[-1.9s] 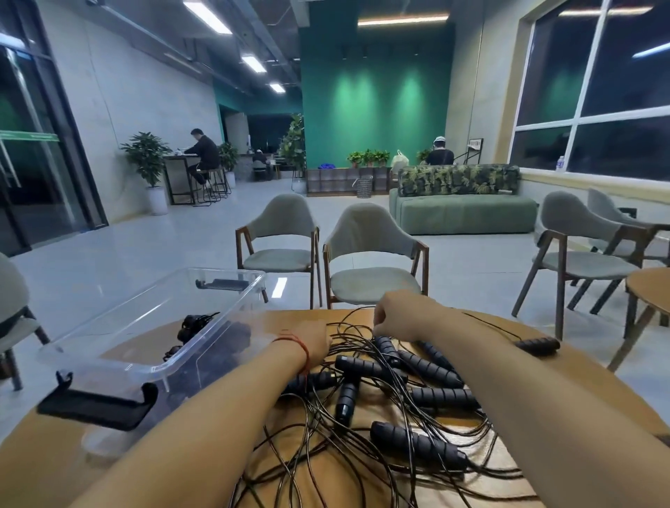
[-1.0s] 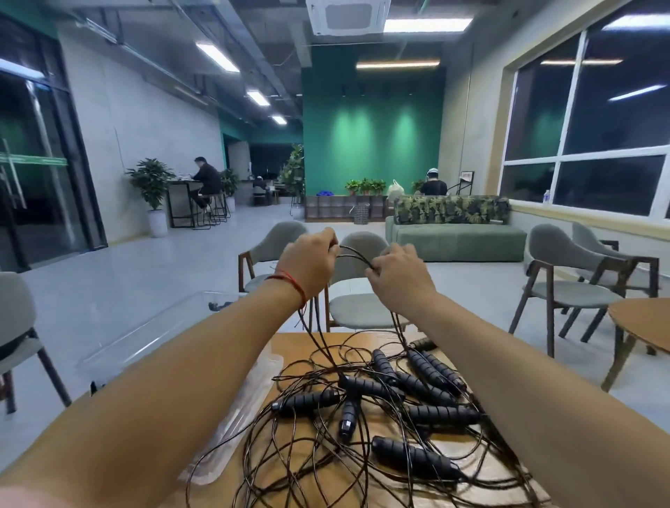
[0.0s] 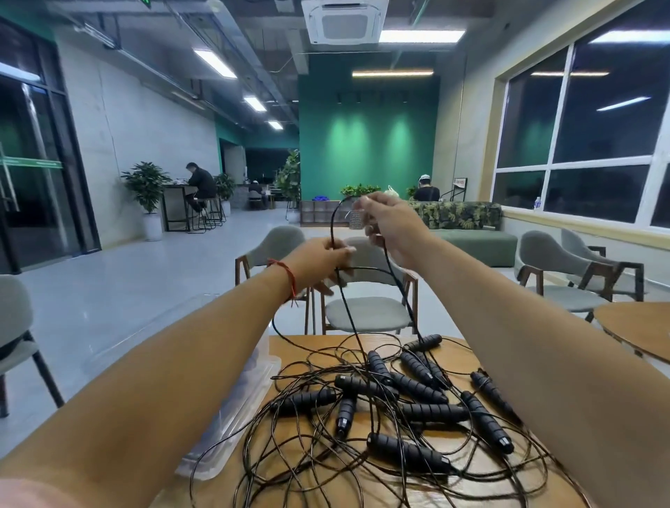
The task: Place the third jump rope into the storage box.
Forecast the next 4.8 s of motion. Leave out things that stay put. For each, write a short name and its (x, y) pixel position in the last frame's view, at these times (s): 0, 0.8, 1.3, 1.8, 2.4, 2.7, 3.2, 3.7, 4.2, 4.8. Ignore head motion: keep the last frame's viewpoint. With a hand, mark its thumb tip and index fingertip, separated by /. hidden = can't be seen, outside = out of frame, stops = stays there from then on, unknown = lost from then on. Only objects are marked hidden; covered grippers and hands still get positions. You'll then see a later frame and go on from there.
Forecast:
black jump rope with foam handles: (377, 272) (371, 281) (362, 287) (389, 258) (408, 252) (397, 261) (374, 270) (368, 275) (382, 236) (409, 237)
left hand: (354, 252)/(352, 259) (380, 267)/(381, 265) (349, 229)/(355, 233) (353, 261)/(337, 291) (294, 374)/(290, 378) (381, 289)/(382, 292) (365, 242)/(374, 261) (344, 215)/(354, 237) (325, 356)/(320, 362) (280, 403)/(282, 397)
right hand: (364, 201)/(355, 209) (355, 213)/(343, 227) (350, 256)/(338, 267) (387, 197)/(381, 205) (405, 155)/(402, 164) (376, 176)/(374, 186) (341, 221)/(340, 242) (346, 229)/(337, 247) (383, 164)/(375, 177) (388, 153)/(381, 170)

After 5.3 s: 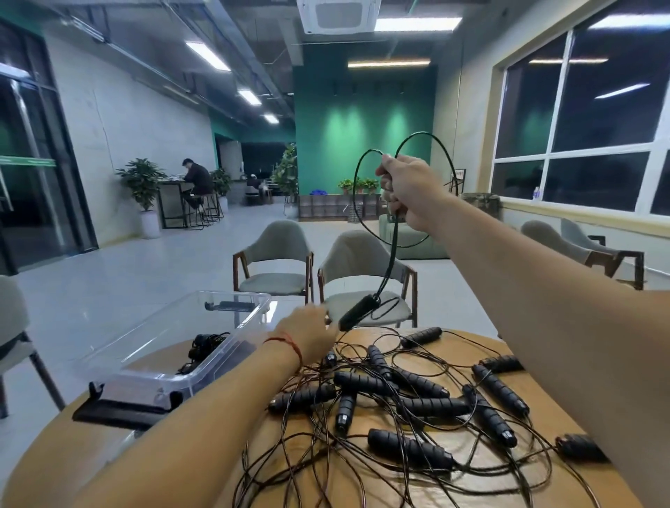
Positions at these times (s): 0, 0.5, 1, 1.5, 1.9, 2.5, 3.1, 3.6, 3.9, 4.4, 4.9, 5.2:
black jump rope with foam handles: (394, 230) (396, 251) (384, 276) (381, 276) (408, 258) (405, 298) (393, 276) (404, 283) (381, 292) (375, 267) (366, 297) (345, 322)
left hand: (339, 321)/(330, 320) (395, 352)/(378, 356) (340, 226)/(344, 241) (335, 220)/(319, 213) (375, 370)/(371, 384) (333, 217)/(336, 235) (379, 306)/(383, 316) (350, 288)/(356, 305) (337, 215)/(348, 230) (355, 270)/(341, 257) (359, 333)/(361, 342) (344, 341)/(343, 355)
right hand: (388, 160)/(381, 175) (384, 170)/(375, 188) (351, 248)/(343, 262) (339, 225)/(333, 241) (395, 169)/(382, 178) (339, 251)/(336, 275) (368, 186)/(362, 209) (374, 224)/(366, 234) (340, 285)/(338, 274) (360, 177)/(353, 203) (338, 177)/(338, 195) (346, 208)/(345, 220)

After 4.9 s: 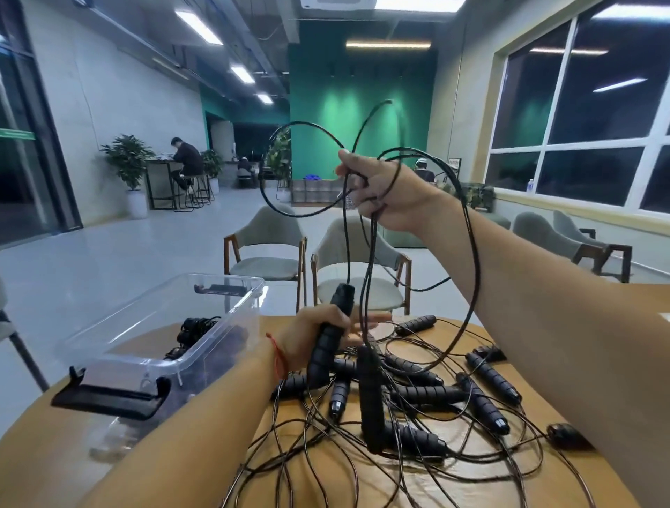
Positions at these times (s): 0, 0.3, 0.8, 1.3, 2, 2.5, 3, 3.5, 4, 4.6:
black jump rope with foam handles: (366, 283) (343, 308) (324, 275) (310, 295) (306, 282) (320, 316) (350, 340) (351, 352) (352, 357) (352, 366)
left hand: (358, 320)/(359, 329) (342, 328)/(340, 342) (314, 254)/(315, 263) (307, 267)/(310, 273) (306, 254)/(312, 259) (336, 287)/(338, 289) (356, 332)/(356, 328) (335, 292)/(348, 300) (328, 261)/(333, 264) (325, 309)/(311, 322)
right hand: (341, 154)/(340, 174) (346, 190)/(344, 203) (339, 209)/(338, 210) (355, 255)/(350, 271) (336, 269)/(340, 253) (325, 267)/(320, 296) (344, 286)/(337, 290) (338, 302)/(337, 312) (334, 328)/(347, 337) (334, 326)/(347, 337)

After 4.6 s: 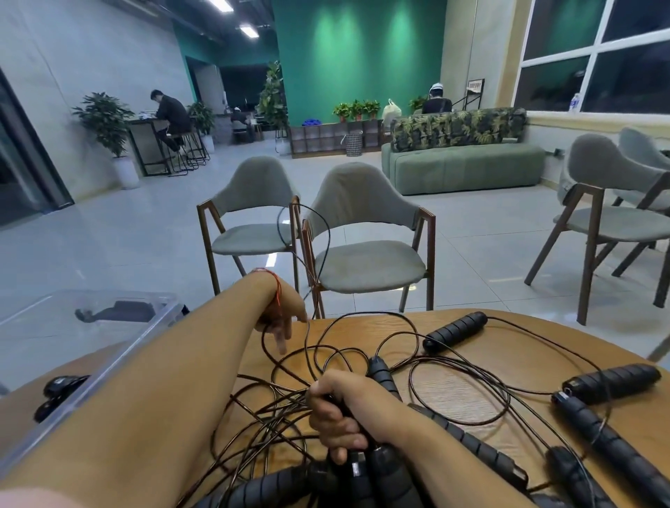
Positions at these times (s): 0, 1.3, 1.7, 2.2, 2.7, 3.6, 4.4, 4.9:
black jump rope with foam handles: (351, 435) (343, 406) (344, 401) (336, 408) (329, 425) (330, 424) (362, 438) (369, 445)
left hand: (308, 316)/(289, 338) (349, 322)/(369, 321) (341, 332)/(362, 335) (235, 307)/(233, 323) (253, 272)/(258, 268) (304, 225)/(318, 224) (354, 212)/(351, 222) (348, 194)/(346, 220)
right hand: (308, 384)/(333, 411) (381, 306)/(385, 284) (359, 326)/(355, 331) (509, 280)/(502, 283) (434, 301)/(429, 299) (325, 336)/(320, 311) (315, 322)/(304, 324) (337, 311)/(320, 313)

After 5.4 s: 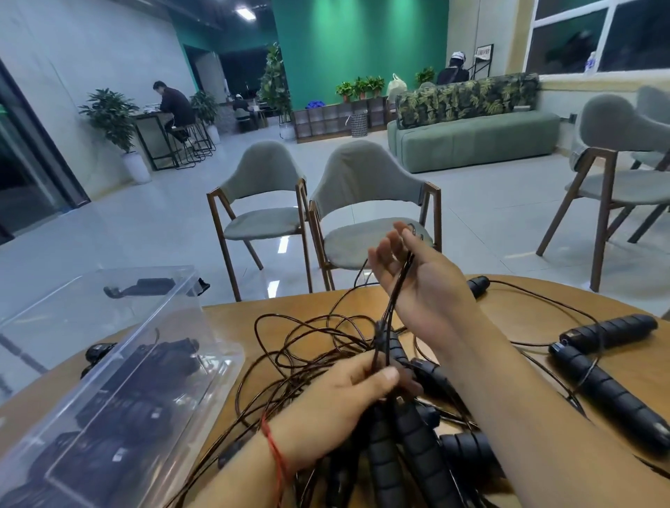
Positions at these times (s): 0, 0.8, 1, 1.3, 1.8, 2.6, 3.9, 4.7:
black jump rope with foam handles: (396, 424) (328, 376) (319, 375) (332, 374) (345, 373) (390, 290) (386, 283) (373, 282)
left hand: (393, 370)/(409, 383) (297, 246)/(318, 248) (299, 245)/(319, 247) (303, 245)/(323, 244) (264, 251)/(291, 242) (353, 311)/(364, 351) (390, 330)/(373, 277) (374, 310)/(340, 263)
right hand: (404, 232)/(387, 226) (300, 352)/(293, 332) (295, 311)/(288, 317) (285, 326)/(288, 320) (314, 348)/(300, 336) (391, 261)/(387, 225) (382, 266)/(374, 225) (351, 282)/(345, 249)

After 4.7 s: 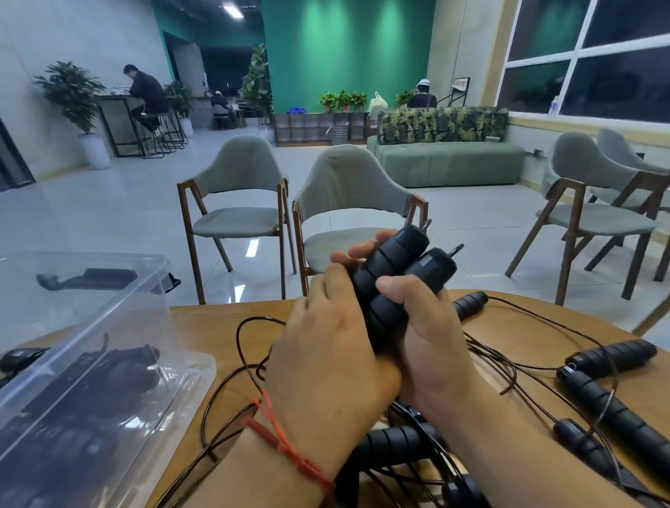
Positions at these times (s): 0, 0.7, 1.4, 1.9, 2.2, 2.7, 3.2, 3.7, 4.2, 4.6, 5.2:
black jump rope with foam handles: (398, 288) (316, 285) (280, 260) (222, 263) (256, 287) (334, 304) (407, 344) (336, 277) (289, 274) (265, 267) (334, 299)
left hand: (394, 322)/(358, 263) (309, 304)/(306, 277) (312, 255)/(333, 239) (245, 235)/(246, 243) (269, 238)/(267, 271) (364, 307)/(334, 310) (380, 325)/(395, 309) (309, 272)/(339, 283) (273, 268)/(310, 279) (235, 263)/(259, 265) (315, 285)/(330, 289)
right hand: (373, 287)/(366, 245) (350, 281)/(351, 252) (341, 282)/(338, 323) (382, 278)/(400, 300) (376, 292)/(385, 301) (351, 293)/(360, 305) (394, 294)/(400, 298) (351, 279)/(332, 282) (326, 312)/(328, 341) (305, 358)/(320, 377) (339, 296)/(347, 302)

